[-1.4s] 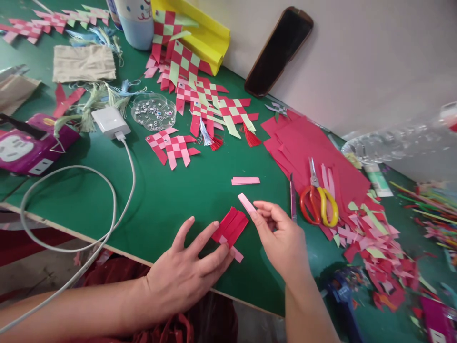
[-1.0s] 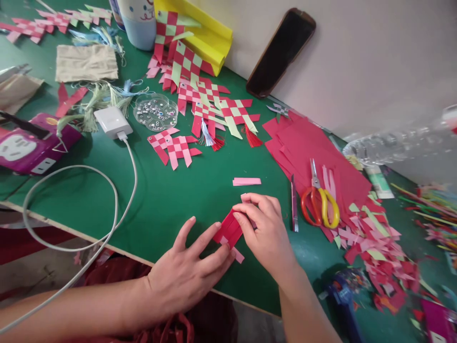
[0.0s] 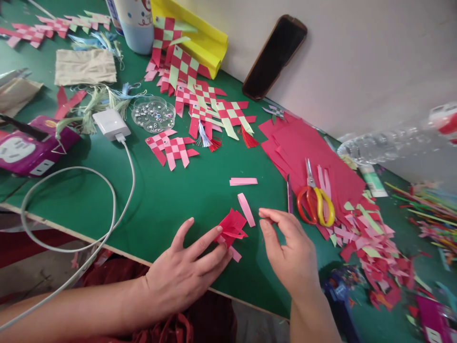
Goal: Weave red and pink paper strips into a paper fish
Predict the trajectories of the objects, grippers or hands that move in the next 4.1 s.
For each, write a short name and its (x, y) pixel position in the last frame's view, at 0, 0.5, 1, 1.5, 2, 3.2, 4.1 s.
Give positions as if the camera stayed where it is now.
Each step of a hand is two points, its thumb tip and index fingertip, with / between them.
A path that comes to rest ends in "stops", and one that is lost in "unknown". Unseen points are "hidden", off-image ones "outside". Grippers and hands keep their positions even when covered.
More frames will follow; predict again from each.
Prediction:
folded pink paper strip: (246, 210) (246, 207) (244, 206) (254, 236) (232, 236) (226, 234) (229, 237)
right hand: (262, 222)/(258, 213) (244, 230)/(231, 223) (248, 212)/(251, 213) (258, 246)/(258, 246) (247, 240)/(245, 240) (237, 237)/(233, 234) (242, 243)/(239, 239)

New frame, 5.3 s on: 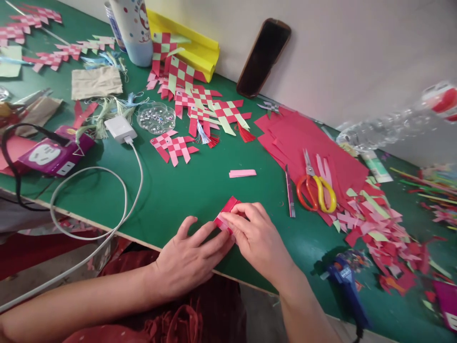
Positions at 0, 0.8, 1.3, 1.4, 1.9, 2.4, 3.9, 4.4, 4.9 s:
folded pink paper strip: (224, 220) (223, 220) (222, 218) (222, 217) (233, 227) (236, 229) (234, 233) stops
left hand: (216, 260)/(233, 238) (219, 266)/(234, 239) (215, 257)/(225, 227) (216, 257)/(225, 228) (220, 254)/(225, 230) (226, 224)/(225, 225) (222, 226)/(224, 229) stops
right hand: (231, 221)/(219, 214) (231, 223)/(219, 214) (230, 223)/(219, 216) (233, 223)/(222, 213) (249, 230)/(249, 228) (246, 233)/(246, 232) (240, 207)/(238, 203) (240, 208)/(241, 200) (240, 208)/(238, 207)

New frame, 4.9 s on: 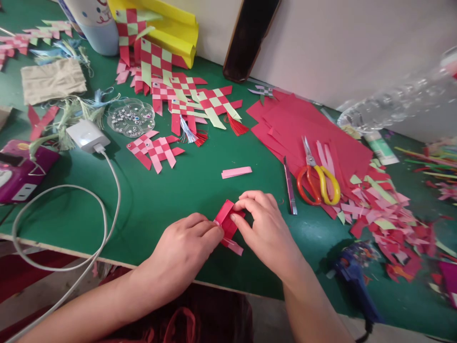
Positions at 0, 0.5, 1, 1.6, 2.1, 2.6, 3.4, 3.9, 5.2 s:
folded pink paper strip: (230, 244) (230, 244) (231, 244) (230, 239) (229, 240) (236, 237) (232, 239) (230, 237) (237, 236)
left hand: (216, 238)/(217, 240) (218, 239)/(218, 239) (218, 238)/(218, 239) (216, 233)/(220, 234) (220, 241)/(220, 241) (220, 237)/(228, 230) stops
right hand: (236, 212)/(234, 211) (236, 214)/(233, 211) (235, 215)/(233, 217) (242, 242)/(234, 244) (237, 251)/(230, 253) (235, 255)/(224, 253) (235, 256)/(223, 251) (234, 251)/(223, 251) (232, 255)/(223, 251)

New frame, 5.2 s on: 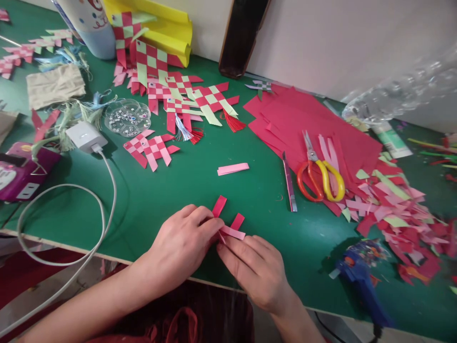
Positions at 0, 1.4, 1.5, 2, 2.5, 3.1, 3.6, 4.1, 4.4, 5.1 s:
folded pink paper strip: (232, 232) (222, 234) (222, 234) (225, 228) (229, 223) (233, 225) (226, 223) (232, 231) (225, 229) (225, 230)
right hand: (226, 252)/(217, 248) (232, 220)/(230, 220) (234, 216)/(231, 213) (226, 211)/(228, 198) (243, 228)/(243, 217) (238, 232)/(228, 232) (230, 235)/(227, 238) (227, 220)/(223, 221) (223, 216)/(222, 221) (222, 207)/(221, 210)

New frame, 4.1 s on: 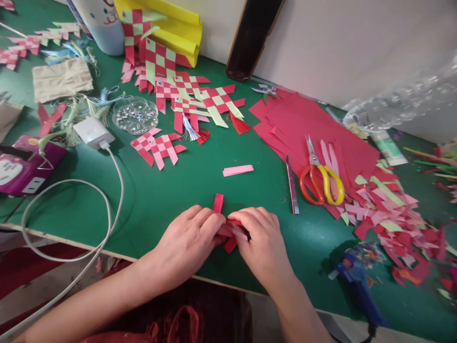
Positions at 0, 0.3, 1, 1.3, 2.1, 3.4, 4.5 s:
right hand: (232, 220)/(228, 221) (228, 216)/(228, 221) (228, 207)/(226, 211) (229, 208)/(226, 212) (229, 211)/(227, 205) (236, 251)/(225, 250) (229, 207)/(227, 209)

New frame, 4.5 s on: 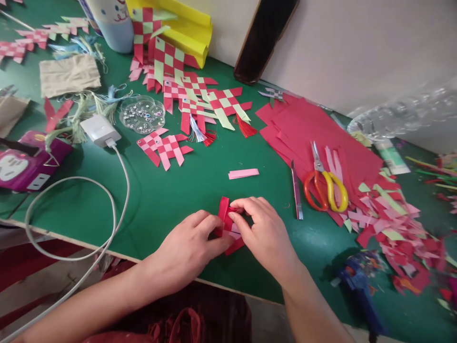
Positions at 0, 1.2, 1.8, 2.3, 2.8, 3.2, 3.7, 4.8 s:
folded pink paper strip: (234, 232) (241, 233) (243, 231) (244, 229) (242, 231) (236, 228) (226, 232) (236, 229)
left hand: (218, 240)/(231, 238) (230, 236)/(233, 232) (229, 236)/(235, 227) (224, 236)/(235, 224) (227, 233)/(235, 221) (226, 229)/(233, 217) (219, 259)/(228, 241) (224, 268)/(229, 239)
right hand: (234, 211)/(232, 212) (254, 254)/(260, 247) (235, 254)/(233, 252) (242, 254)/(241, 253) (240, 248)/(245, 237) (235, 238)/(230, 229) (234, 238)/(228, 229) (231, 204)/(225, 193)

